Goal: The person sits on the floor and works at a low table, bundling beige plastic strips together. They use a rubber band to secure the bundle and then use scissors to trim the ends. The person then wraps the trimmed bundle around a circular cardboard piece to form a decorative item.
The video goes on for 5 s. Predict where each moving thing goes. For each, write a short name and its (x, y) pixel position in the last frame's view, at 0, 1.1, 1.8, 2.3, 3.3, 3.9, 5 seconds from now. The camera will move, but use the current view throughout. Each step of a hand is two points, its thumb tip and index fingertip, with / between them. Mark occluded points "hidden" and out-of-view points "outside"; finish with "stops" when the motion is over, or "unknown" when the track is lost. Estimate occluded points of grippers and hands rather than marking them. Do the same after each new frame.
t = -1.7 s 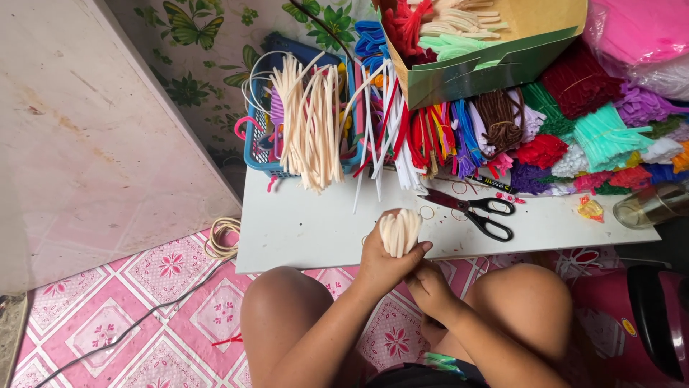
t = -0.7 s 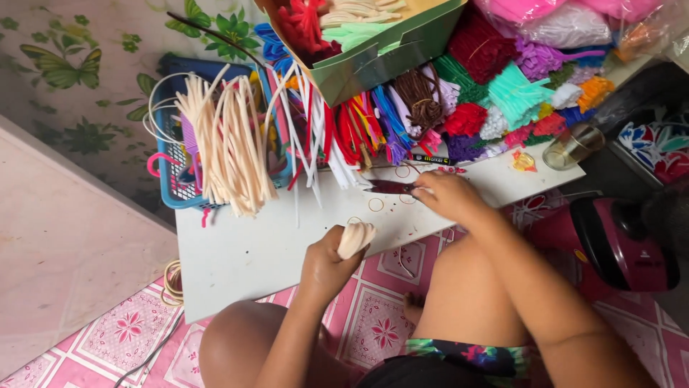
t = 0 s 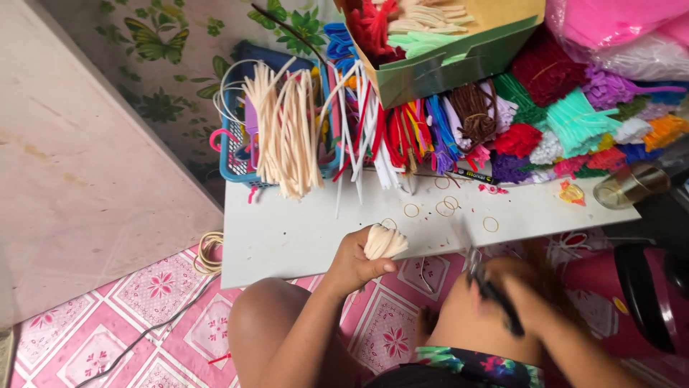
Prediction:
black-handled scissors: (484, 287) (437, 312) (434, 319) (436, 319) (438, 321) (439, 315) (429, 322)
bundle of short beige pipe cleaners: (383, 242) (373, 250) (370, 259) (376, 264) (373, 275) (380, 282) (384, 286)
left hand: (398, 263)/(388, 247) (391, 273)/(370, 262) (373, 283)/(373, 272) (384, 289)/(375, 274) (372, 276)/(363, 285) (378, 286)/(378, 288) (382, 295)/(370, 302)
right hand: (475, 287)/(469, 283) (447, 343)/(444, 355) (451, 361)/(436, 350) (446, 358)/(439, 358) (451, 357)/(436, 346) (451, 346)/(454, 356) (449, 342)/(436, 366)

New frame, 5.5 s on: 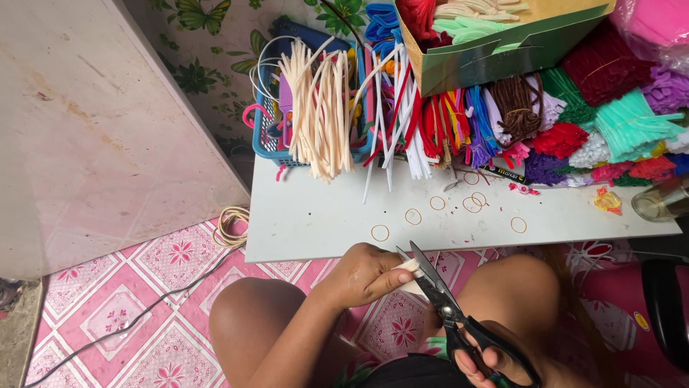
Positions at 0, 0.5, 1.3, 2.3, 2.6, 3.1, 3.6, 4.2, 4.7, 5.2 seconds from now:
black-handled scissors: (451, 313) (517, 247) (508, 197) stops
bundle of short beige pipe cleaners: (409, 271) (391, 249) (436, 258) (430, 225) (404, 222) (381, 206) (388, 206) stops
long beige pipe cleaner: hidden hidden hidden hidden hidden hidden hidden (402, 224) (414, 245) (411, 230)
left hand: (409, 278)/(389, 284) (399, 271)/(373, 254) (431, 275)/(432, 268) (409, 251)/(402, 244) (385, 231)/(380, 228) (348, 230)/(337, 221) (313, 117)/(309, 122) (385, 234)/(387, 232) (343, 258)/(339, 255) (319, 255)/(332, 252)
right hand: (493, 356)/(474, 368) (509, 276)/(529, 274) (429, 253)/(403, 243) (455, 204)/(436, 195) (412, 227)/(402, 208) (396, 214)/(386, 197) (410, 226)/(409, 194) (420, 225)/(406, 211) (483, 236)/(479, 235) (496, 214)/(487, 206)

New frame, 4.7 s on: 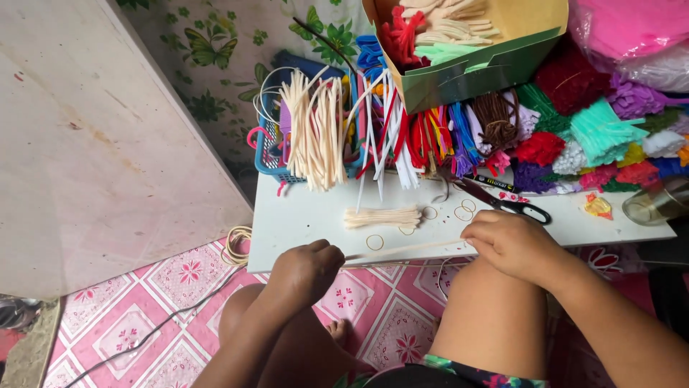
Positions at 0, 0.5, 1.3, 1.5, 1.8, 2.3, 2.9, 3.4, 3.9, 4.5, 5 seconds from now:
long beige pipe cleaner: (405, 249) (402, 235) (391, 167) (375, 188) (358, 207) (330, 212) (360, 260) (357, 254) (358, 247) (381, 240) (362, 234)
left hand: (338, 262)/(334, 260) (316, 260)/(328, 257) (353, 236)/(351, 236) (383, 237)/(378, 240) (391, 244)/(384, 248) (386, 248)/(384, 247) (328, 241)/(331, 236) (341, 243)/(345, 239) (348, 241)/(352, 237) (375, 236)/(374, 232) (365, 233)/(363, 234)
right hand: (471, 239)/(467, 238) (483, 219)/(475, 211) (459, 213)/(458, 209) (407, 235)/(406, 233) (401, 248)/(399, 248) (396, 256)/(395, 267) (399, 281)/(403, 294) (391, 264)/(390, 269) (395, 217)/(395, 218) (387, 240)/(383, 236) (382, 245)/(378, 247)

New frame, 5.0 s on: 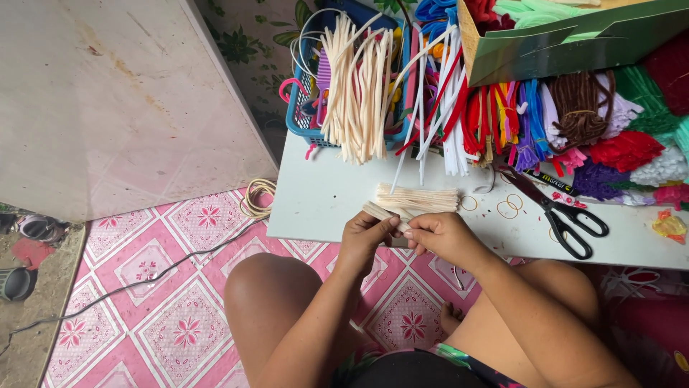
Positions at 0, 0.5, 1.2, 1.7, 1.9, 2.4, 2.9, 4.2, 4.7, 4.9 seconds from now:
long beige pipe cleaner: (392, 219) (416, 230) (419, 216) (420, 205) (418, 202) (376, 191) (348, 174) (370, 187) (335, 186) (356, 195)
long beige pipe cleaner: hidden hidden hidden hidden hidden hidden (391, 87) (409, 223) (417, 216) (427, 241)
left hand: (396, 219)/(393, 219) (414, 244)/(412, 245) (414, 201)/(412, 206) (423, 189)/(419, 196) (419, 184)/(417, 191) (379, 180)/(393, 179) (351, 162)/(365, 163) (375, 191)/(387, 182) (336, 187)/(340, 188) (357, 200)/(360, 198)
right hand: (412, 235)/(407, 236) (427, 249)/(430, 253) (424, 207)/(422, 212) (406, 219)/(414, 231) (406, 217)/(409, 231) (391, 204)/(385, 201) (386, 100)/(383, 102) (384, 208)/(388, 202) (510, 256)/(499, 244) (503, 223)/(489, 219)

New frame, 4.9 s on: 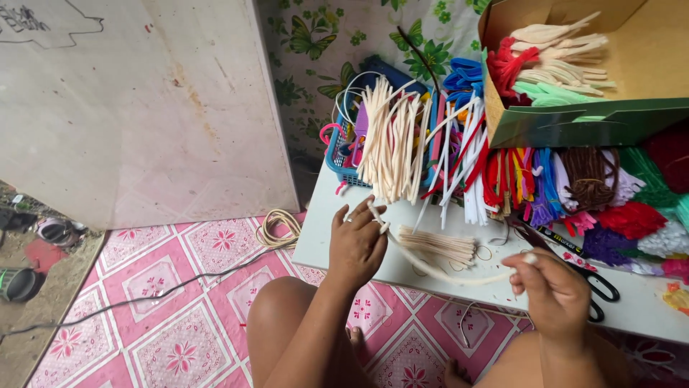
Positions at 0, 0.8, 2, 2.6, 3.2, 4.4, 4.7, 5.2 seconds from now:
long beige pipe cleaner: (383, 227) (434, 249) (454, 287) (467, 292) (439, 308) (466, 295) (459, 298) (469, 286)
long beige pipe cleaner: (447, 277) (438, 297) (499, 245) (477, 289) (538, 257) (499, 310) (469, 292) (443, 239)
left hand: (383, 232)/(386, 231) (436, 252)/(429, 257) (461, 290)/(437, 298) (466, 299)/(439, 298) (454, 293)/(455, 300) (469, 297)/(463, 300) (475, 295)/(472, 299) (467, 272)/(459, 275)
right hand: (519, 266)/(505, 262) (437, 231)/(427, 228) (566, 176)/(555, 174) (476, 293)/(476, 286) (471, 293)/(478, 293) (486, 288)/(482, 287) (488, 288)/(482, 288) (485, 270)/(489, 271)

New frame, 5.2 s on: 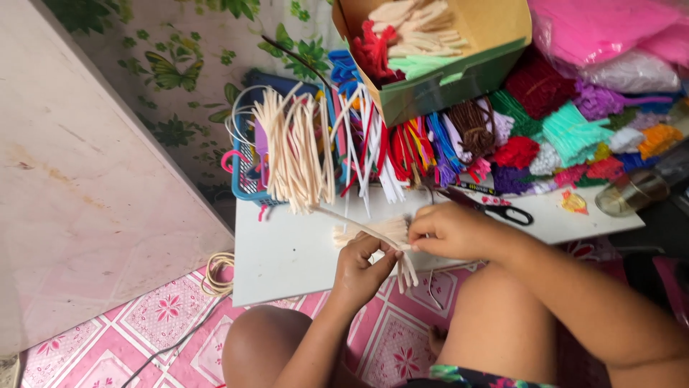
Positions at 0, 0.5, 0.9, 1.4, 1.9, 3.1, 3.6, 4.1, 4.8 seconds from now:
long beige pipe cleaner: (405, 265) (399, 253) (382, 256) (383, 246) (383, 242) (384, 260) (396, 273) (376, 299) (373, 293)
long beige pipe cleaner: (368, 231) (354, 226) (376, 247) (379, 244) (379, 243) (384, 260) (396, 273) (378, 280) (377, 284)
left hand: (399, 253)/(393, 259) (383, 245)/(375, 247) (364, 253)/(364, 252) (374, 254)/(369, 263) (377, 247)/(371, 258) (377, 265)/(375, 247) (399, 283)/(389, 291) (403, 290)/(400, 295) (393, 275)/(383, 289)
right hand: (413, 245)/(417, 244) (398, 243)/(397, 244) (389, 244)/(390, 248) (392, 243)/(388, 247) (372, 261)/(368, 271) (403, 261)/(409, 264) (405, 272)/(404, 266) (395, 275)/(379, 272) (388, 269)/(396, 272)

